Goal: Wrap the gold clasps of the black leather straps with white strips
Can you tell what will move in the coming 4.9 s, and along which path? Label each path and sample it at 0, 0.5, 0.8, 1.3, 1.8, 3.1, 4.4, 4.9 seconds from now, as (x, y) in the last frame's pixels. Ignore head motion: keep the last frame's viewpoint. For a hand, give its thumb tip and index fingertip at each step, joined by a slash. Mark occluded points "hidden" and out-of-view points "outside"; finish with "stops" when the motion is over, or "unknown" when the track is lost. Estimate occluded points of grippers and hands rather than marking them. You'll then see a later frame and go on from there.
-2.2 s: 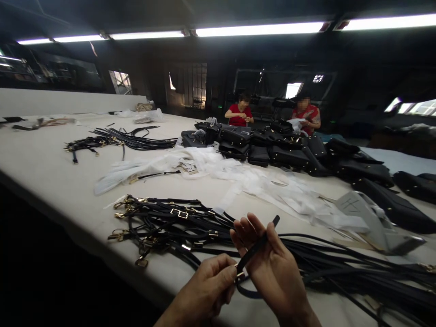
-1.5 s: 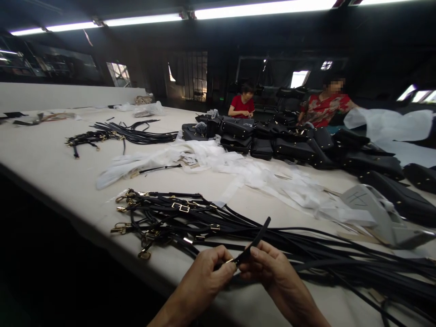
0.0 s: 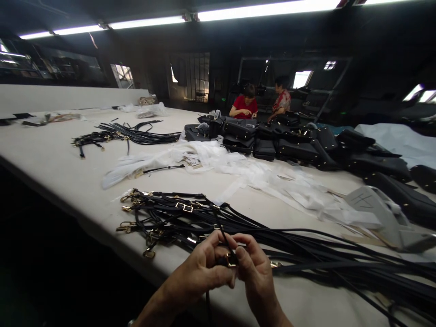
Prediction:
black leather strap with gold clasps: (230, 256) (212, 246) (228, 261) (226, 269) (217, 268) (214, 284) (254, 255) (269, 274)
left hand: (237, 272)/(233, 250) (232, 267)/(231, 267) (226, 272)/(223, 259) (232, 276)/(228, 266) (227, 275)/(223, 268) (185, 273)/(174, 288) (245, 279)/(243, 278) unknown
right hand: (239, 245)/(231, 241) (221, 240)/(206, 247) (244, 242)/(254, 264) (239, 272)/(251, 290) (222, 271)/(235, 283) (237, 269)/(229, 281) (272, 263)/(265, 260) unknown

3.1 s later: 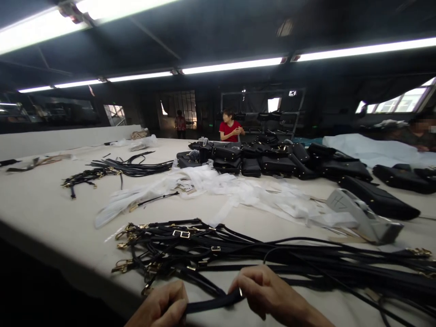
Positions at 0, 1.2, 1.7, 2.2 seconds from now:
black leather strap with gold clasps: (215, 303) (251, 271) (266, 287) (285, 308)
left hand: (187, 294)/(177, 318) (246, 300)/(245, 300) unknown
right hand: (233, 282)/(229, 300) (266, 274)/(261, 274) unknown

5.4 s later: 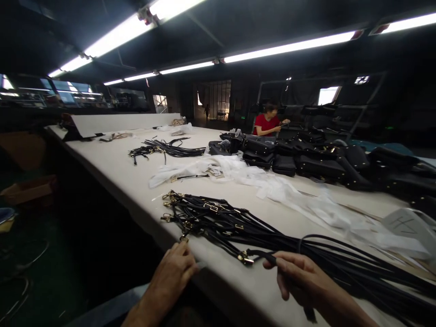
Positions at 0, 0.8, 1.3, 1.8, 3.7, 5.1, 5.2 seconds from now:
black leather strap with gold clasps: (271, 260) (212, 253) (226, 247) (240, 241) (210, 280) (208, 285) (205, 282)
white translucent sleeve strip: (136, 298) (199, 284) hidden hidden (186, 291) (202, 289) (200, 284)
left hand: (194, 266)/(191, 275) (209, 275)/(198, 290) unknown
right hand: (273, 258)/(266, 268) (195, 270)/(206, 274) unknown

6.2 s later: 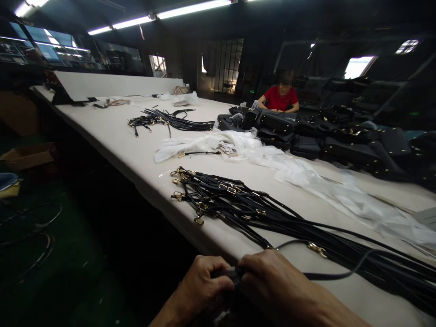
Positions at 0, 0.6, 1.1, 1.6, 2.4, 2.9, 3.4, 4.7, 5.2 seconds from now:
black leather strap with gold clasps: (240, 272) (241, 279) (247, 280) (249, 265) (293, 167) (283, 146) (275, 116) hidden hidden
white translucent sleeve strip: (230, 275) (232, 278) (234, 287) (236, 279) (166, 272) (168, 253) (164, 264) hidden hidden
left hand: (229, 285)/(233, 284) (233, 295)/(240, 286) (244, 281)/(246, 283) (242, 251)/(234, 271) (233, 143)/(213, 179) (270, 114)/(268, 163) (234, 80)/(211, 131) unknown
right hand: (253, 280)/(246, 285) (252, 295)/(252, 299) (259, 281)/(260, 289) (264, 268)/(268, 275) unknown

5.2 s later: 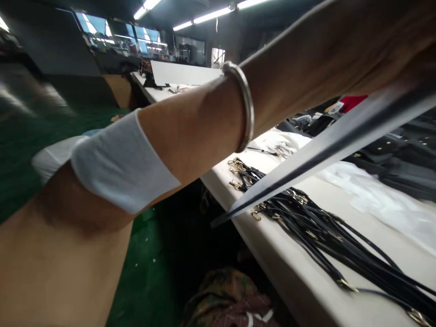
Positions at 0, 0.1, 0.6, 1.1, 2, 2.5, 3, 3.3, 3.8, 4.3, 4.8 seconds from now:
black leather strap with gold clasps: hidden (299, 150) (425, 119) (406, 194) (433, 249) (390, 285) outside (416, 280) outside (413, 274) (387, 297)
white translucent sleeve strip: hidden (299, 150) (425, 119) (424, 186) outside (397, 285) outside outside outside (431, 269) (392, 300)

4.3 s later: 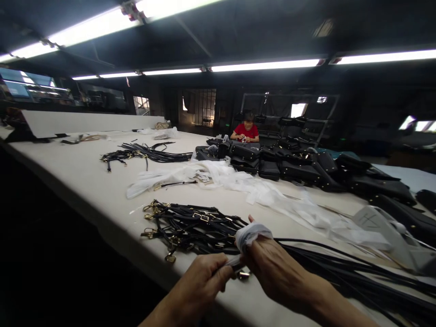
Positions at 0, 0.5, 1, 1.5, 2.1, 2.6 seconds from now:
black leather strap with gold clasps: (244, 247) (237, 276) (242, 251) (262, 219) (253, 272) (286, 289)
white translucent sleeve strip: (249, 237) (239, 276) (242, 245) (260, 217) (254, 268) (287, 285)
left hand: (237, 270)/(236, 289) (227, 267)/(228, 264) (230, 245)/(234, 260) (259, 259)/(267, 278) (248, 298)/(247, 289) (277, 314)/(289, 307)
right hand: (247, 258)/(242, 262) (247, 294)/(261, 305) (261, 226)/(250, 247) (251, 235)/(240, 227) (245, 306)/(253, 294) unknown

